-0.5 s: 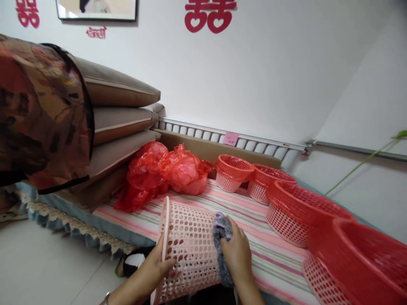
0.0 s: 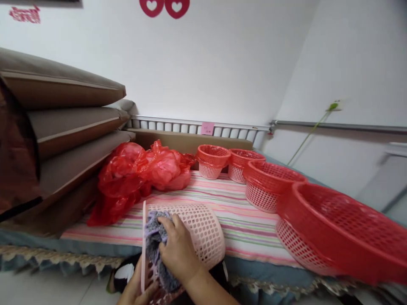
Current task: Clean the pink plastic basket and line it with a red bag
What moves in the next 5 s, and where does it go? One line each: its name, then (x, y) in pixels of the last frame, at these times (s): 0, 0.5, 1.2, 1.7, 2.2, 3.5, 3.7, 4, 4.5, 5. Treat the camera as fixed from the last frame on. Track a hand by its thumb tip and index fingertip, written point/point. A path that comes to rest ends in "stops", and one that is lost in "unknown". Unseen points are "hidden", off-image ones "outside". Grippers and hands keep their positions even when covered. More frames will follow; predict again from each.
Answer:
pink plastic basket: (186, 241) (180, 240) (195, 215) (195, 211) (194, 208) (197, 234) (197, 239) (194, 242) (199, 240) (192, 243)
gray-purple cleaning cloth: (157, 246) (214, 238) (163, 217) (219, 213) (220, 212) (170, 251) (187, 245) (229, 235) (170, 245) (224, 236)
left hand: (157, 272)/(150, 242) (166, 255)/(160, 230) (181, 243)/(177, 230) unknown
right hand: (171, 239)/(162, 215) (221, 236)/(217, 216) (175, 232)/(171, 206) (224, 212)/(223, 199) (223, 210)/(223, 199) (182, 269)/(172, 236) (199, 248)/(191, 224) (235, 229)/(236, 215) (180, 246)/(173, 221) (231, 230)/(230, 216)

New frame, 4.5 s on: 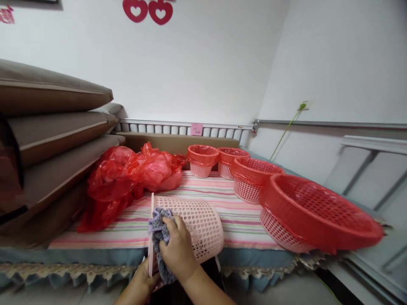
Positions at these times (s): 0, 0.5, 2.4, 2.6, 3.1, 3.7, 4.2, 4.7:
pink plastic basket: (188, 233) (181, 236) (183, 236) (179, 240) (181, 237) (186, 232) (181, 236) (183, 234)
gray-purple cleaning cloth: (161, 239) (212, 227) (153, 235) (191, 226) (214, 228) (160, 237) (220, 235) (146, 235)
left hand: (170, 269)/(172, 246) (167, 255)/(157, 229) (160, 258)/(155, 236) (162, 260)/(153, 240) (166, 243)/(155, 225) (164, 256)/(161, 240) (166, 258)/(154, 236) (162, 268)/(162, 261)
right hand: (170, 240)/(163, 218) (217, 221)/(217, 209) (159, 239)/(153, 217) (198, 226)/(194, 209) (219, 225)/(218, 211) (171, 250)/(162, 223) (225, 232)/(225, 219) (155, 255)/(148, 226)

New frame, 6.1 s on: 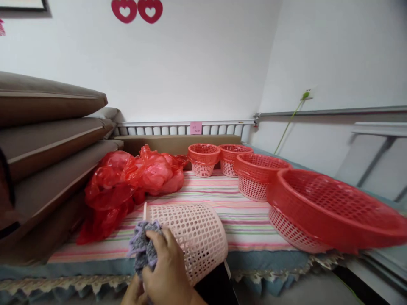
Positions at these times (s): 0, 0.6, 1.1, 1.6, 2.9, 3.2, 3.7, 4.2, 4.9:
gray-purple cleaning cloth: (144, 247) (223, 240) (208, 232) (174, 244) (162, 243) (221, 227) (208, 228) (163, 236) (215, 234)
right hand: (157, 263)/(150, 231) (228, 231)/(227, 216) (210, 228)/(212, 207) (189, 245)/(181, 220) (173, 243)/(165, 219) (224, 219)/(223, 205) (212, 224)/(210, 208) (173, 231)/(168, 211) (217, 225)/(218, 210)

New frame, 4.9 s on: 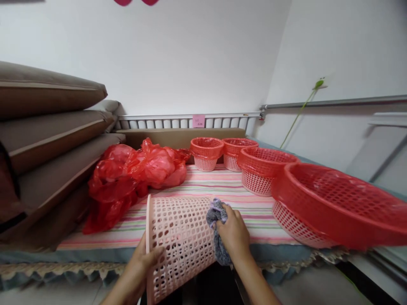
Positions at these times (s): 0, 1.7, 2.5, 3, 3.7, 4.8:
gray-purple cleaning cloth: (218, 227) (149, 235) (221, 230) (148, 233) (222, 231) (225, 234)
right hand: (220, 218)/(220, 204) (157, 244)/(149, 219) (226, 223)/(227, 208) (156, 243)/(148, 216) (229, 229)/(226, 212) (233, 229)/(230, 214)

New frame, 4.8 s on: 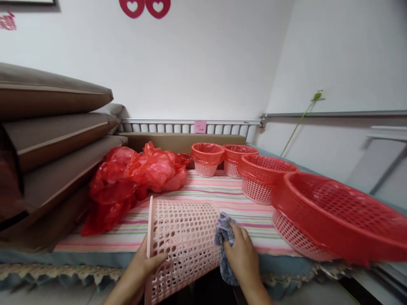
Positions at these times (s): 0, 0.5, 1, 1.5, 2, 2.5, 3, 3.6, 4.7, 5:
gray-purple cleaning cloth: (225, 242) (179, 233) (213, 231) (214, 236) (155, 239) (215, 235) (148, 248) (217, 235) (206, 225) (216, 229)
left hand: (169, 251)/(158, 225) (169, 261)/(157, 236) unknown
right hand: (232, 238)/(230, 222) (189, 243)/(184, 219) (219, 229)/(213, 212) (217, 230)/(214, 215) (170, 252)/(160, 227) (224, 235)/(219, 219) (160, 263)/(149, 234) (224, 233)/(219, 217) (211, 222)/(207, 207) (221, 223)/(222, 209)

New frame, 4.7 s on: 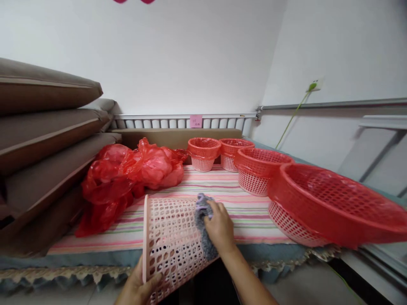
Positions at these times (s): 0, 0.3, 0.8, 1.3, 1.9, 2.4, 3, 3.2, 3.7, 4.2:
gray-purple cleaning cloth: (203, 220) (214, 223) (211, 240) (192, 217) (220, 184) (197, 226) (203, 220) (198, 220) (147, 230) (219, 221)
left hand: (162, 265)/(153, 240) (163, 269)/(155, 239) (161, 255)/(154, 234) (161, 258)/(155, 236) (163, 257)/(154, 239) (162, 256)/(152, 240) (164, 267)/(162, 238) (165, 270)/(165, 240) (159, 282)/(165, 268) unknown
right hand: (208, 216)/(204, 202) (218, 217)/(219, 203) (217, 225)/(214, 212) (202, 227)/(192, 203) (215, 200)/(222, 182) (198, 246)/(197, 214) (205, 217)/(207, 204) (200, 219)/(203, 207) (153, 248)/(144, 217) (230, 225)/(224, 208)

